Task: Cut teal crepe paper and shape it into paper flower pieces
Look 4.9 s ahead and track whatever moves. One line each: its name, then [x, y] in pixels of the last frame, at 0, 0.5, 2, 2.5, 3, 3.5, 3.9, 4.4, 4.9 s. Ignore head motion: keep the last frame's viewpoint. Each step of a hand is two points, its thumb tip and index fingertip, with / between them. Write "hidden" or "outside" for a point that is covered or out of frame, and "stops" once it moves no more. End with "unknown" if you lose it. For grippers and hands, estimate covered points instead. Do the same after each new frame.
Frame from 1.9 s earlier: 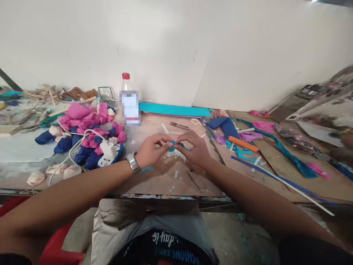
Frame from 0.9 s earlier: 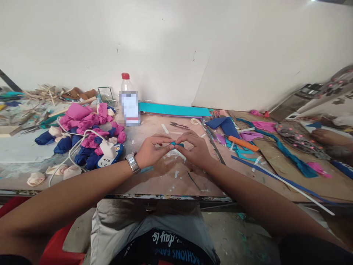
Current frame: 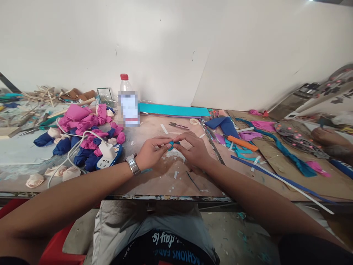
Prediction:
left hand: [173, 144]/[178, 141] [172, 144]/[178, 142] [173, 144]/[173, 143] [170, 139]/[168, 141] [172, 139]/[167, 144] [171, 138]/[168, 144] [173, 143]/[168, 147] [173, 146]/[170, 141] [170, 141]/[168, 139]
right hand: [173, 144]/[175, 143] [172, 146]/[174, 143] [173, 145]/[174, 143] [177, 142]/[175, 139] [179, 141]/[179, 138] [179, 140]/[180, 137] [180, 139]/[180, 137] [173, 146]/[169, 144] [174, 145]/[173, 143]

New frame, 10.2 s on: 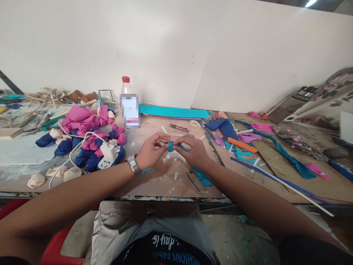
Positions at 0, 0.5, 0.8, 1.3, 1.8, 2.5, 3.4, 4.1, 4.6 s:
left hand: [170, 144]/[170, 138] [171, 145]/[172, 142] [172, 146]/[173, 142] [172, 147]/[170, 132] [172, 147]/[169, 130] [170, 144]/[170, 135] [171, 146]/[171, 141] [171, 145]/[172, 140] [173, 146]/[174, 135]

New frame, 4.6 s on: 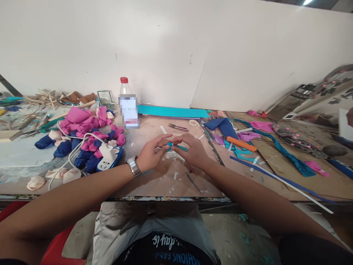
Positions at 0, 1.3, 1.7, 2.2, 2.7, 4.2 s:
left hand: [172, 146]/[173, 134] [168, 152]/[173, 141] [171, 143]/[167, 146] [170, 139]/[166, 141] [170, 140]/[166, 143] [170, 144]/[171, 142]
right hand: [171, 147]/[172, 143] [175, 144]/[174, 142] [178, 141]/[179, 137] [177, 142]/[178, 139] [178, 142]/[178, 139] [171, 146]/[174, 146]

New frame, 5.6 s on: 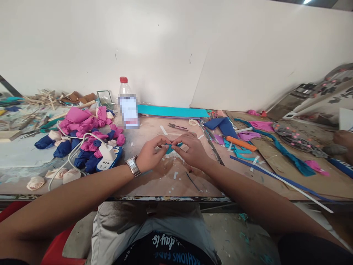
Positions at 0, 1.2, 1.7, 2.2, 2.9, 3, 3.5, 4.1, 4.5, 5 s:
teal crepe paper flower piece: [170, 149] [172, 144] [169, 146] [169, 145] [170, 145] [170, 144] [170, 146] [170, 143] [172, 141] [172, 144]
left hand: [170, 145]/[170, 144] [170, 146]/[172, 140] [170, 143]/[169, 142] [170, 143]/[167, 136] [171, 146]/[172, 142] [171, 145]/[171, 141] [171, 143]/[170, 137] [167, 138]/[165, 137] [169, 138]/[164, 144] [170, 143]/[169, 137]
right hand: [172, 146]/[173, 147] [170, 147]/[174, 144] [171, 146]/[175, 146] [172, 146]/[174, 144] [171, 147]/[175, 145] [171, 147]/[175, 145] [171, 146]/[174, 145] [173, 145]/[174, 141] [175, 143]/[177, 139] [171, 146]/[173, 143]

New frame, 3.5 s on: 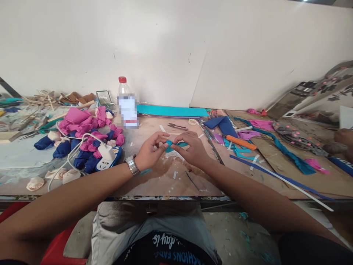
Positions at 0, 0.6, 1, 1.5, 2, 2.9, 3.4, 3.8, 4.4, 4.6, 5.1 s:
left hand: [170, 143]/[170, 136] [166, 138]/[165, 137] [168, 138]/[164, 144] [170, 142]/[168, 136] [171, 142]/[170, 139] [171, 144]/[169, 140] [173, 145]/[173, 140] [171, 143]/[170, 138] [172, 143]/[172, 141] [173, 146]/[174, 142] [172, 143]/[175, 142]

